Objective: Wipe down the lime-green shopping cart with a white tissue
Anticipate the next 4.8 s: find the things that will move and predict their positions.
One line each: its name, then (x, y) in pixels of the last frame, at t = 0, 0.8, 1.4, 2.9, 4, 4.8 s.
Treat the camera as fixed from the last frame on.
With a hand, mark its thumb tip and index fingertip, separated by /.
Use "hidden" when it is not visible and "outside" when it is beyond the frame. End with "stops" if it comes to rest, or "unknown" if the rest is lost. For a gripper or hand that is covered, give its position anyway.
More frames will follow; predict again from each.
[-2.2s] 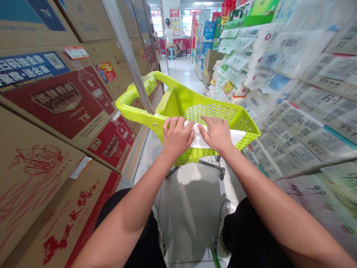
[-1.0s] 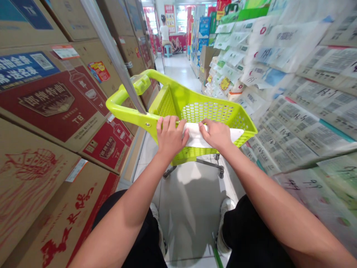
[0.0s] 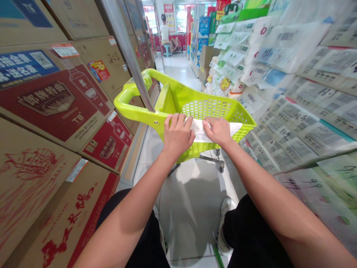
white tissue: (212, 130) (219, 133) (223, 133) (215, 133) (217, 134) (213, 135)
right hand: (203, 122)/(205, 127) (210, 124)/(209, 123) (216, 122)/(220, 126) (199, 121)/(201, 124) (212, 125)/(212, 121) (200, 124)/(203, 129)

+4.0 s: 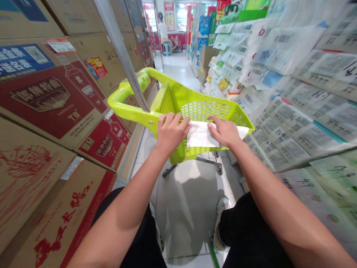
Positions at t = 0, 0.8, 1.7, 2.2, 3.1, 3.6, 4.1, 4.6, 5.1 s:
white tissue: (213, 134) (209, 134) (211, 134) (226, 136) (223, 135) (208, 133) (219, 134) (214, 134) (211, 133)
left hand: (189, 127)/(188, 122) (189, 128)/(187, 124) (190, 126)/(187, 121) (189, 126)/(186, 124) (180, 122)/(183, 120) (182, 127)/(185, 119) (188, 131)/(189, 118) (180, 126)/(181, 117) (187, 131)/(192, 121)
right hand: (208, 125)/(209, 121) (197, 123)/(200, 128) (199, 123)/(202, 127) (224, 125)/(226, 129) (221, 125)/(224, 130) (199, 123)/(203, 129) (213, 125)/(214, 129) (210, 124)/(214, 128) (198, 123)/(198, 123)

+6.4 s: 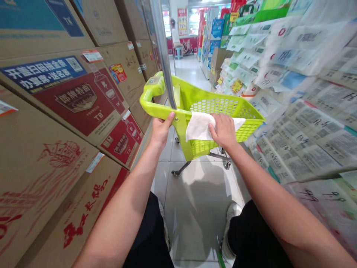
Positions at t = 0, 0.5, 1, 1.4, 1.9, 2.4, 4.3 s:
lime-green shopping cart: (202, 113) (203, 112) (202, 111) (202, 112) (201, 112) (202, 111) (194, 116)
white tissue: (211, 126) (206, 126) (206, 129) (202, 139) (199, 132) (200, 127) (235, 114)
left hand: (175, 113)/(173, 111) (185, 116)/(183, 114) (182, 115)/(181, 113) (182, 114)/(180, 113) (179, 109)/(177, 109) (188, 117)/(181, 114) (170, 116)/(159, 97)
right hand: (209, 125)/(210, 115) (192, 136)/(208, 116) (191, 145)/(197, 127) (189, 149)/(193, 131) (188, 143)/(187, 128) (187, 139)/(186, 124) (230, 101)/(226, 107)

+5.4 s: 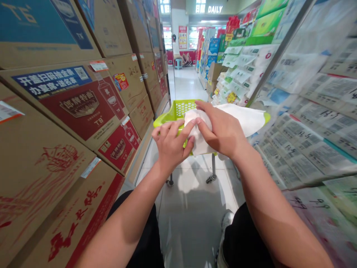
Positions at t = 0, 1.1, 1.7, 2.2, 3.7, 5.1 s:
lime-green shopping cart: (194, 130) (195, 130) (195, 129) (196, 127) (220, 127) (217, 128)
white tissue: (223, 125) (209, 126) (215, 129) (215, 127) (229, 143) (222, 143)
left hand: (193, 137)/(193, 123) (188, 135)/(183, 116) (179, 137)/(175, 118) (183, 144)/(177, 118) (197, 142)/(196, 133) (201, 141)/(200, 139)
right hand: (198, 118)/(195, 105) (216, 94)/(212, 94) (214, 114)/(218, 116) (199, 117)/(204, 117) (207, 140)/(203, 136) (206, 139)/(201, 137)

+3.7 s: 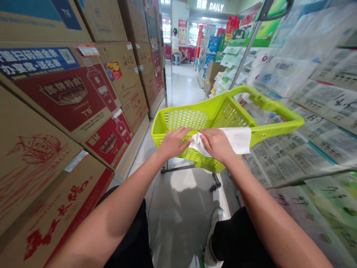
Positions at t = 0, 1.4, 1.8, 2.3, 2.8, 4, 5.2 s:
white tissue: (223, 141) (216, 140) (218, 140) (215, 140) (218, 139) (230, 136) (244, 132)
left hand: (191, 139)/(191, 130) (195, 138)/(195, 136) (191, 135)/(190, 137) (190, 141)/(190, 135) (192, 141)/(191, 137) (181, 148)/(175, 144) (177, 147)/(175, 144)
right hand: (202, 137)/(198, 133) (200, 136)/(196, 134) (200, 135)/(200, 134) (204, 135)/(205, 137) (210, 131)/(211, 135) (216, 129)/(217, 134) (230, 125)/(230, 127)

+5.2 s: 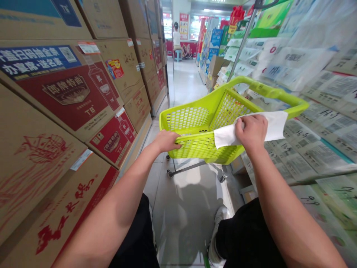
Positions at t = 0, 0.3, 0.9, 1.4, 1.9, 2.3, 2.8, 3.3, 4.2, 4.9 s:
white tissue: (251, 129) (223, 137) (220, 138) (212, 140) (225, 136) (219, 139) (221, 139) (214, 140) (209, 143) (208, 141)
right hand: (235, 122)/(235, 124) (207, 135)/(209, 132) (206, 137)/(210, 135) (195, 138)/(200, 136) (209, 136)/(213, 132) (199, 141)/(206, 137) (204, 139)/(211, 136) (192, 141)/(202, 139) (189, 141)/(191, 141) (190, 140)/(192, 141)

